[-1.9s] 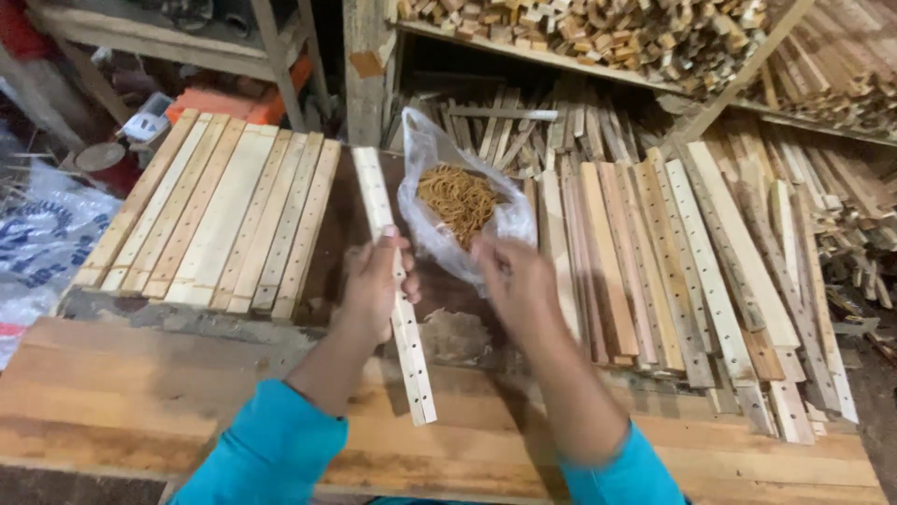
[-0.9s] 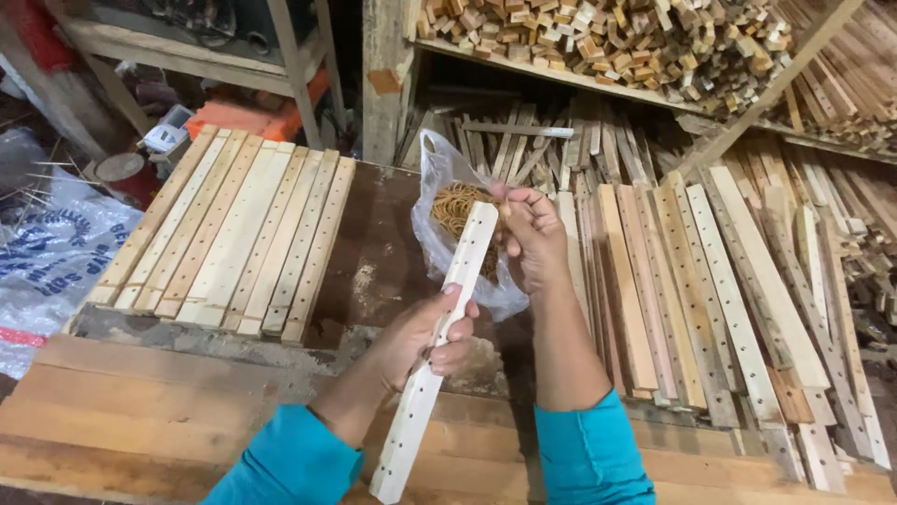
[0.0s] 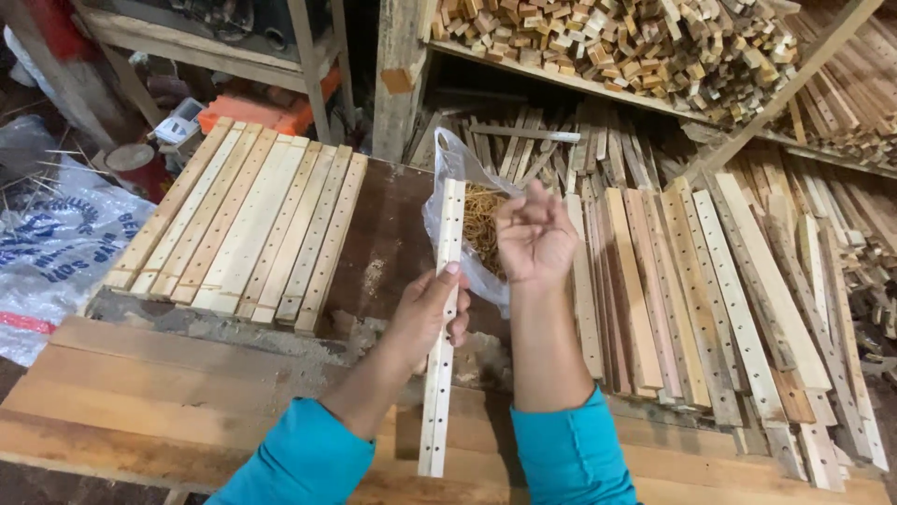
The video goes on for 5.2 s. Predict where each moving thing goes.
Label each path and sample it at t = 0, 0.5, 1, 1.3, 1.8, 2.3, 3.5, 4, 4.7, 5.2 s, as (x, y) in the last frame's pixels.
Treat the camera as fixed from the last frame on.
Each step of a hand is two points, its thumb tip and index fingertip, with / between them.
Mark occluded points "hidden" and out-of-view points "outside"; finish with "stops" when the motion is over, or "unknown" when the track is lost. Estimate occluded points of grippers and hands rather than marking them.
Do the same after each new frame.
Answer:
pale drilled wooden slat bundle: (443, 327) (448, 325) (446, 324) (446, 328) (462, 317) (455, 294) (410, 256) (417, 266) (401, 263) (390, 297)
left hand: (458, 263)/(467, 285) (471, 276)/(472, 304) (467, 274)/(472, 294) (466, 277)/(472, 296) (471, 287)/(479, 302) (454, 269)/(472, 282) (414, 261)/(430, 280) (450, 271)/(439, 294) (429, 266)/(425, 293) (450, 334)/(474, 317)
right hand: (555, 192)/(550, 198) (470, 178)/(468, 173) (465, 195)/(460, 201) (468, 203)/(460, 199) (518, 190)/(510, 176) (507, 187)/(494, 182) (484, 229)/(482, 222) (499, 240)/(501, 241) (511, 301)/(495, 277) (519, 406)/(526, 391)

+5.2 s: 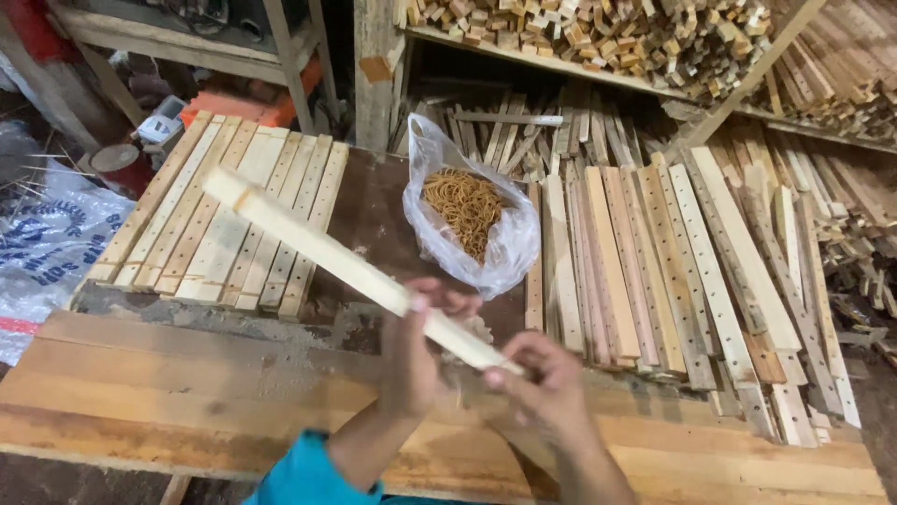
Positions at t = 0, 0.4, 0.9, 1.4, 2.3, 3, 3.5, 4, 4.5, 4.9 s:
pale drilled wooden slat bundle: (362, 275) (463, 369) (454, 308) (455, 312) (473, 305) (459, 284) (446, 321) (421, 303) (342, 233) (337, 218)
left hand: (419, 307)/(443, 291) (555, 412)/(545, 313) (527, 289)/(517, 225) (512, 290)/(506, 231) (496, 337)/(476, 338) (463, 343)/(455, 334) (473, 361)/(463, 364) (445, 318)/(458, 328) (333, 329)/(308, 288) (317, 312)/(313, 285)
right hand: (493, 377)/(500, 362) (572, 372)/(584, 336) (691, 314)/(658, 361) (577, 261)/(575, 219) (508, 177)/(498, 162) (468, 205)/(460, 186) (472, 183)/(447, 190) (418, 251)/(425, 237) (333, 201)/(370, 182) (345, 207)/(358, 200)

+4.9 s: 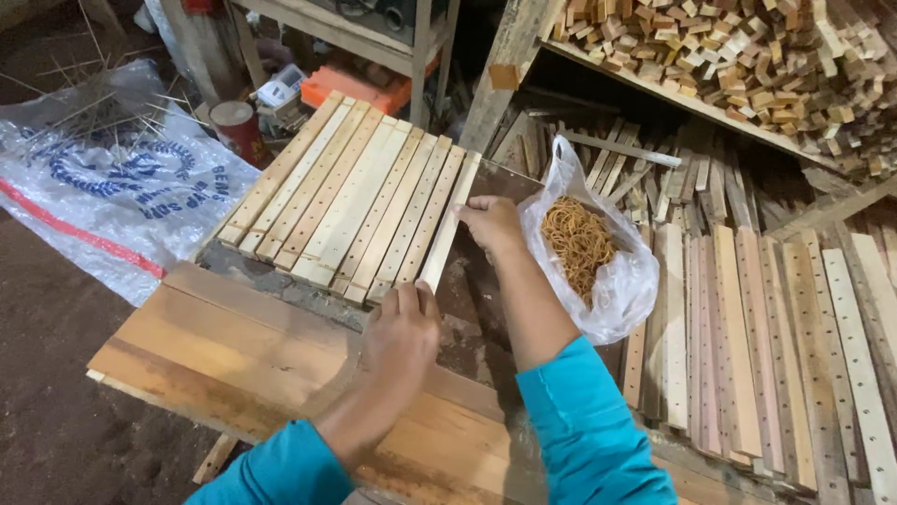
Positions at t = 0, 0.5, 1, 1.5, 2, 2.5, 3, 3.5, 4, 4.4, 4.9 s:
cream and tan drilled slat pair: (861, 368) (861, 368) (861, 368) (861, 368) (723, 369) (681, 345) (682, 338) (699, 347) (628, 299) (554, 310) (558, 308)
left hand: (415, 316)/(418, 287) (420, 313)/(417, 287) (581, 392)/(593, 337) (817, 477)/(817, 430) (760, 379)/(769, 396) (714, 338)/(725, 354) (698, 335)/(728, 344) (691, 335)/(695, 339) (660, 283)/(676, 279) (580, 265)/(592, 275) (574, 277)/(599, 296)
right hand: (455, 212)/(467, 206) (456, 212)/(464, 198) (744, 399)/(757, 375) (857, 474)/outside outside/(756, 475) (872, 435)/(894, 428) outside (763, 453)/(759, 439) (660, 458)/(667, 418) (580, 483)/(597, 430) (579, 472)/(596, 425)

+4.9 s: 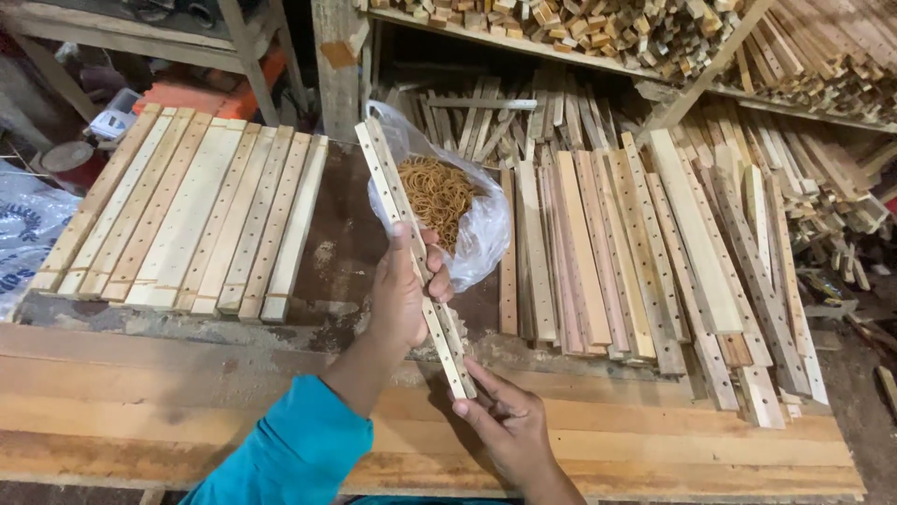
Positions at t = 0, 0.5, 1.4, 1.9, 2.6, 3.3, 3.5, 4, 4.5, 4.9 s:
cream and tan drilled slat pair: (416, 262) (414, 261) (375, 268) (404, 293) (423, 329) (418, 329) (415, 319) (404, 305) (410, 306) (411, 307)
left hand: (396, 227)/(435, 239) (400, 232)/(432, 251) (363, 228)/(387, 248) (405, 244)/(421, 268) (433, 272)/(445, 300) (436, 277)/(442, 302) (423, 268)/(436, 292) (402, 252)/(422, 278) (414, 261)/(429, 287) (421, 262)/(433, 288)
right hand: (457, 405)/(467, 359) (450, 405)/(461, 364) (446, 232)/(445, 223) (454, 200)/(458, 205) (448, 181)/(436, 178) (440, 190)/(450, 178) (436, 190)/(445, 182) (469, 169)/(460, 153) (413, 157)/(421, 150) (406, 182)/(407, 158)

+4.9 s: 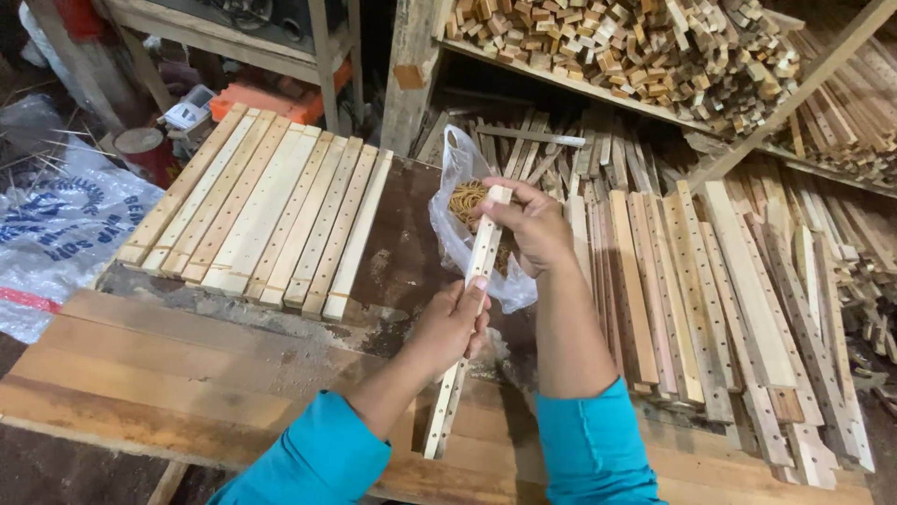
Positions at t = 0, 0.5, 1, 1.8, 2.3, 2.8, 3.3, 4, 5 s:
cream and tan drilled slat pair: (467, 323) (472, 331) (471, 333) (401, 279) (434, 320) (450, 339) (460, 354) (453, 353) (463, 346)
left hand: (482, 281)/(489, 307) (491, 283)/(499, 311) (494, 286)/(500, 313) (372, 224)/(380, 219) (438, 247)/(449, 248) (476, 267)/(478, 278) (494, 288)/(495, 293) (480, 274)/(484, 283) (486, 277)/(490, 284)
right hand: (483, 203)/(484, 181) (523, 182)/(505, 184) (529, 193)/(519, 176) (477, 368)/(480, 366) (506, 230)/(507, 227) (523, 224)/(517, 210) (506, 227)/(506, 195) (503, 233)/(506, 251) (489, 197)/(485, 185)

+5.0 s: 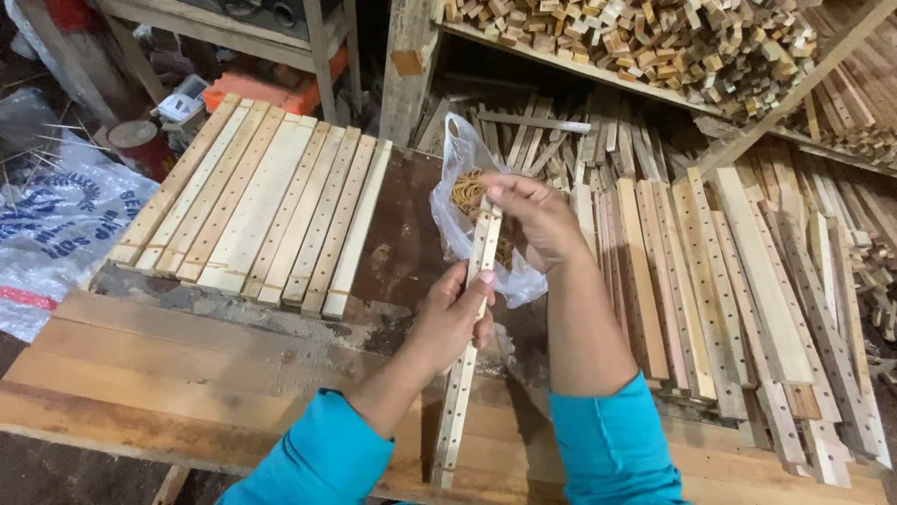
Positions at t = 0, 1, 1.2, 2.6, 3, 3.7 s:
cream and tan drilled slat pair: (467, 344) (378, 245) (383, 236) stops
pinkish brown wooden slat: hidden hidden hidden (615, 276) (615, 276) (619, 300)
left hand: (490, 273)/(494, 280) (372, 360)/(353, 329) (361, 329)/(351, 321) (410, 327)/(406, 308) (646, 378)/(645, 363) (651, 301)/(618, 292)
right hand: (493, 189)/(488, 176) (395, 152)/(408, 145) (404, 165)/(413, 157) (550, 309)/(562, 271) (701, 388)/(694, 373) (636, 408)/(645, 380)

